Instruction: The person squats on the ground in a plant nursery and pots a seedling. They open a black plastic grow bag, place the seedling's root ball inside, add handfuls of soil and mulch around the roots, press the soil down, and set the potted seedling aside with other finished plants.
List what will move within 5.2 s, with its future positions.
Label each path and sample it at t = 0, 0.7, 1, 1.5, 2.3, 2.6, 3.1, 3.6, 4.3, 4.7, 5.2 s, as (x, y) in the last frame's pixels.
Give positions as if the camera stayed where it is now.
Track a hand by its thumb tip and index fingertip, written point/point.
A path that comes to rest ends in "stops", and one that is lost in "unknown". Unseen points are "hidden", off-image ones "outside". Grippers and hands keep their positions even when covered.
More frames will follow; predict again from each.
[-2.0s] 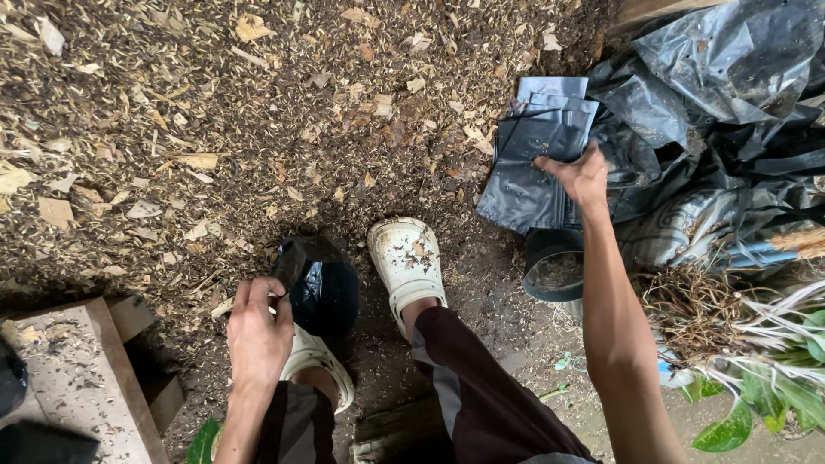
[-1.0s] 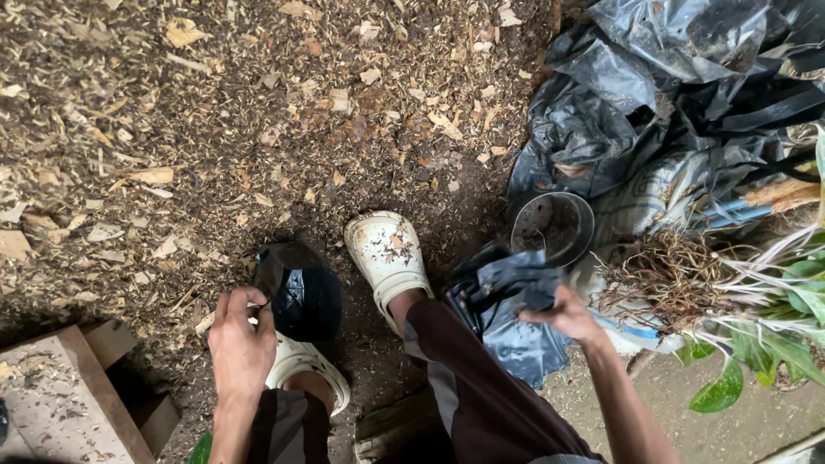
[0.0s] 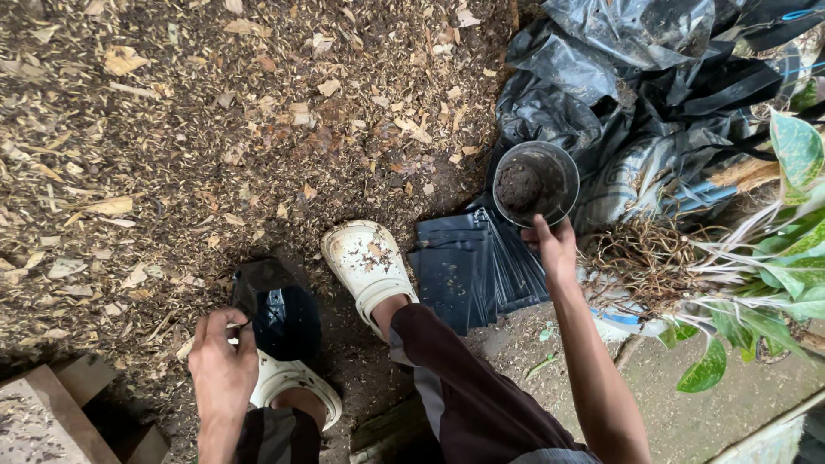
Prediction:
open black plastic grow bag: (277, 309) (276, 310) (278, 310) (279, 309) (277, 309) (279, 308) (250, 304) (238, 321) (50, 403) (112, 369) (260, 282)
stack of flat black grow bags: (474, 268) (474, 268) (462, 268) (444, 270) (538, 211) (527, 171) (472, 186) stops
dark plastic pot: (535, 184) (570, 63) stops
left hand: (243, 330)/(238, 318) (242, 331)/(240, 319) (242, 330)/(240, 319) (244, 331)/(241, 319) (243, 331)/(238, 321) (243, 328)/(237, 316) (211, 337)/(221, 319) (196, 348)/(204, 326) outside (78, 418)/(38, 398) (242, 321)/(250, 272)
right hand: (541, 216)/(545, 211) (567, 165)/(571, 150) (479, 249)/(525, 218) (443, 287)/(491, 240) (540, 220)/(550, 201) (532, 168)/(531, 167) (454, 260)/(454, 243) (394, 202)/(377, 178) (287, 317)/(251, 320) (259, 226)/(215, 251) (226, 67)/(170, 23)

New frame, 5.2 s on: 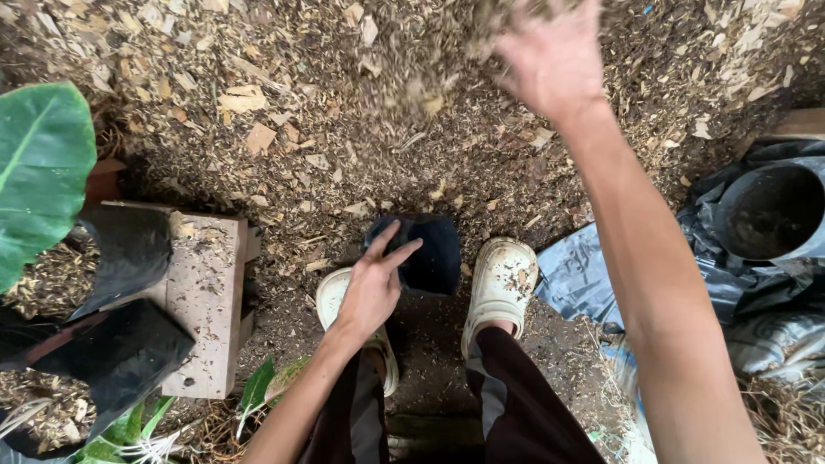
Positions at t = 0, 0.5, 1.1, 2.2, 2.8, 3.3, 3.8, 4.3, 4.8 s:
open black plastic grow bag: (420, 253) (422, 251) (404, 246) (422, 253) (402, 259) (414, 250) (417, 249) (420, 259) (416, 247)
left hand: (387, 275)/(419, 241) (392, 265)/(400, 219) (379, 276)/(385, 223) (426, 299)/(443, 287) (391, 291)/(390, 247) (390, 297)/(397, 234) (388, 296)/(384, 224) (385, 291)/(388, 238) (411, 274)/(425, 256)
right hand: (502, 81)/(493, 33) (552, 94)/(553, 39) (403, 272)/(397, 237) (497, 186)/(504, 142) (424, 272)/(416, 234) (450, 267)/(424, 248) (430, 289)/(420, 292) (436, 308)/(421, 299) (506, 219)/(513, 170)

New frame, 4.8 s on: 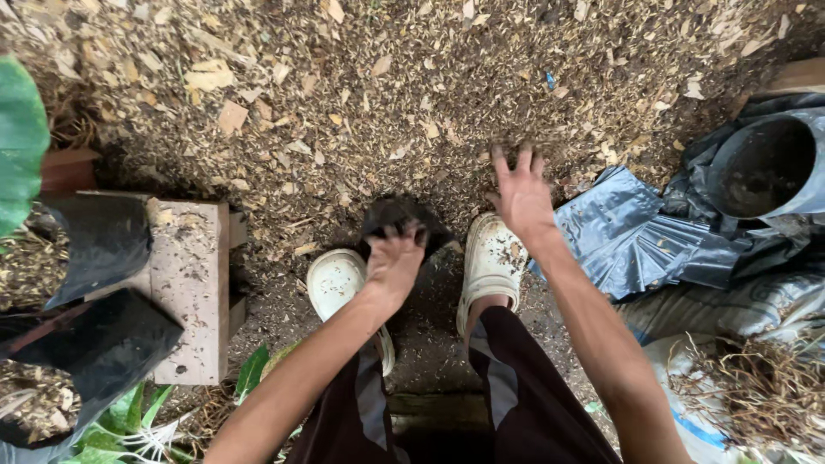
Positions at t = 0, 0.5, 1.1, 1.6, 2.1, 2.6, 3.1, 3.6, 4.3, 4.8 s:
open black plastic grow bag: (406, 226) (399, 245) (400, 234) (398, 233) (392, 236) (411, 254) stops
seedling with speckled green leaves: hidden hidden hidden hidden hidden hidden hidden outside outside (656, 258)
left hand: (401, 252)/(415, 234) (365, 263)/(372, 241) (363, 276)/(368, 229) (361, 274)/(370, 227) (383, 253)/(378, 237) (243, 358)/(244, 334) (303, 283)/(295, 299) (404, 234)/(405, 220) (435, 273)/(446, 252) (493, 344)/(519, 239)
right hand: (495, 193)/(500, 141) (434, 251)/(424, 226) (407, 268)/(397, 258) (428, 275)/(396, 276) (417, 256)/(434, 254) (463, 207)/(467, 183) (574, 290)/(578, 294) (798, 431)/(799, 421) outside (579, 324)/(569, 315)

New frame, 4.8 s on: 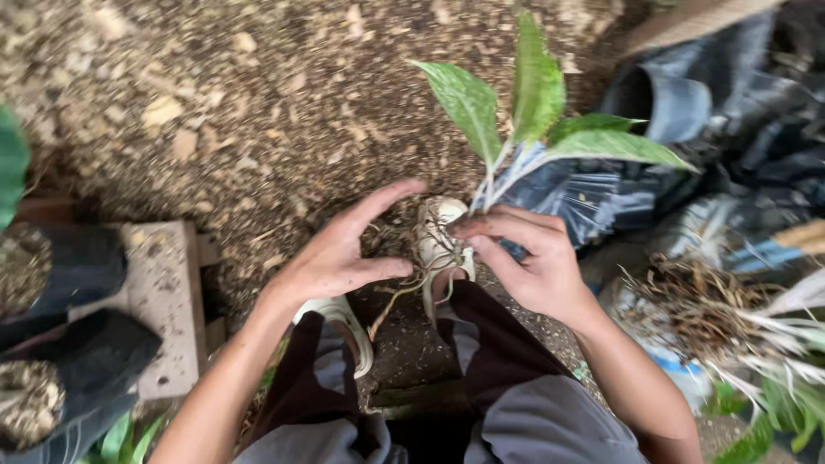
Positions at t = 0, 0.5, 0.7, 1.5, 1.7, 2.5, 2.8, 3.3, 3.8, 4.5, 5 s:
open black plastic grow bag: (394, 240) (394, 240) (394, 240) (394, 240) (394, 240) (354, 231) (353, 232) (354, 236) (343, 233) (360, 229) (365, 243)
seedling with speckled green leaves: (505, 161) (392, 166) (393, 183) (386, 251) (388, 251) (381, 298) (382, 310) (381, 314) (372, 307) (356, 247) (366, 229)
left hand: (417, 275)/(419, 184) (375, 251)/(376, 232) (373, 255)/(366, 226) (347, 273)/(355, 267) (347, 265)/(356, 257) (353, 282)/(368, 262) (359, 280)/(364, 265) (357, 286)/(364, 274) (352, 281)/(355, 271) (355, 238)/(348, 223) (345, 248)/(351, 224)
right hand: (475, 237)/(464, 230) (378, 228)/(385, 209) (379, 235)/(382, 205) (379, 254)/(376, 237) (383, 254)/(378, 247) (373, 160)/(373, 115) (405, 198)/(391, 158) (410, 229)/(380, 215) (380, 254)/(361, 242) (465, 65)/(512, 22) (434, 193)/(421, 152)

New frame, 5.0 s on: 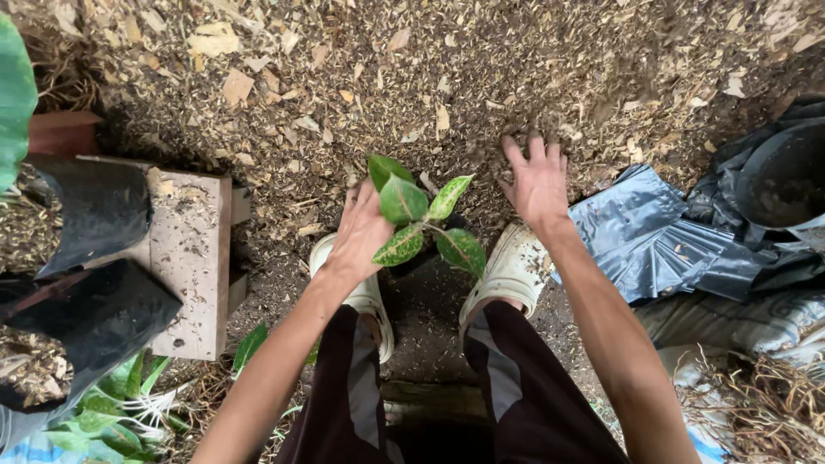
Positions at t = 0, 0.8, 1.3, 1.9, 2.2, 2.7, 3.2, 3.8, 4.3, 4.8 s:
open black plastic grow bag: (423, 242) (410, 243) (413, 246) (422, 241) (432, 228) (418, 227) (405, 224) (402, 216) (421, 247) (415, 248)
seedling with speckled green leaves: (424, 219) (403, 189) (413, 210) (421, 213) (421, 248) (426, 304) (428, 305) (432, 294) (443, 245) (449, 224)
left hand: (394, 232)/(407, 206) (393, 222)/(396, 193) (402, 230)/(414, 212) (413, 247)/(414, 222) (408, 253)/(416, 233) (396, 266)/(422, 244) (399, 270)/(419, 253) (403, 265)/(412, 249) (423, 254)/(424, 231) (421, 242)/(430, 214)
right hand: (505, 187)/(508, 137) (421, 246)/(430, 214) (455, 272)/(424, 248) (453, 249)/(451, 249) (555, 145)/(592, 119) (490, 212)/(486, 174) (410, 255)/(396, 223) (435, 209)/(423, 200) (476, 219)/(477, 176) (466, 290)/(461, 266)

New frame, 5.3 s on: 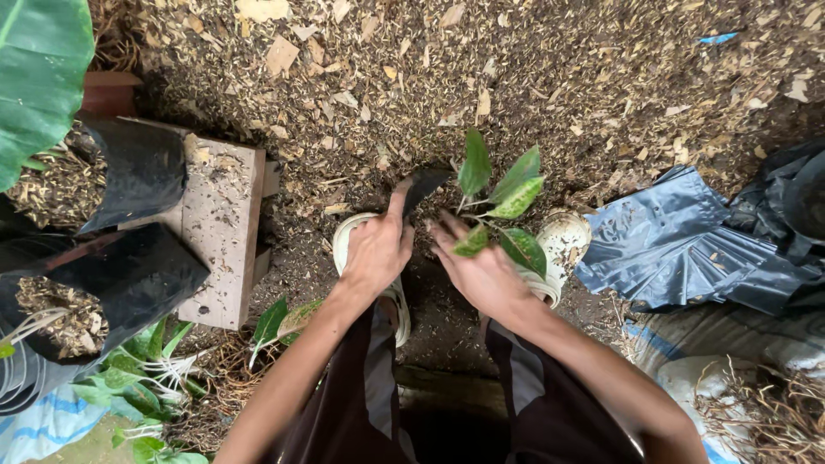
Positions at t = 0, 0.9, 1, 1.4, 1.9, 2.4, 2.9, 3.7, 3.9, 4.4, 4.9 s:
seedling with speckled green leaves: (495, 206) (456, 215) (428, 214) (426, 233) (419, 260) (429, 273) (432, 273) (422, 261) stops
left hand: (402, 231)/(399, 176) (389, 219)/(400, 196) (390, 230)/(396, 213) (426, 235)/(420, 185) (430, 237)/(437, 223) (410, 267)/(433, 241) (409, 270)/(428, 239) (405, 192)/(416, 180) (395, 199)/(399, 181) (432, 191)/(445, 182) (392, 231)/(426, 239)
right hand: (445, 250)/(439, 222) (478, 232)/(478, 228) (481, 224)/(482, 224) (517, 139)/(545, 101) (496, 202)/(496, 166) (492, 208)/(482, 189) (453, 226)/(422, 216) (495, 236)/(489, 189) (510, 221)/(494, 181) (476, 208)/(480, 174) (450, 228)/(437, 203)

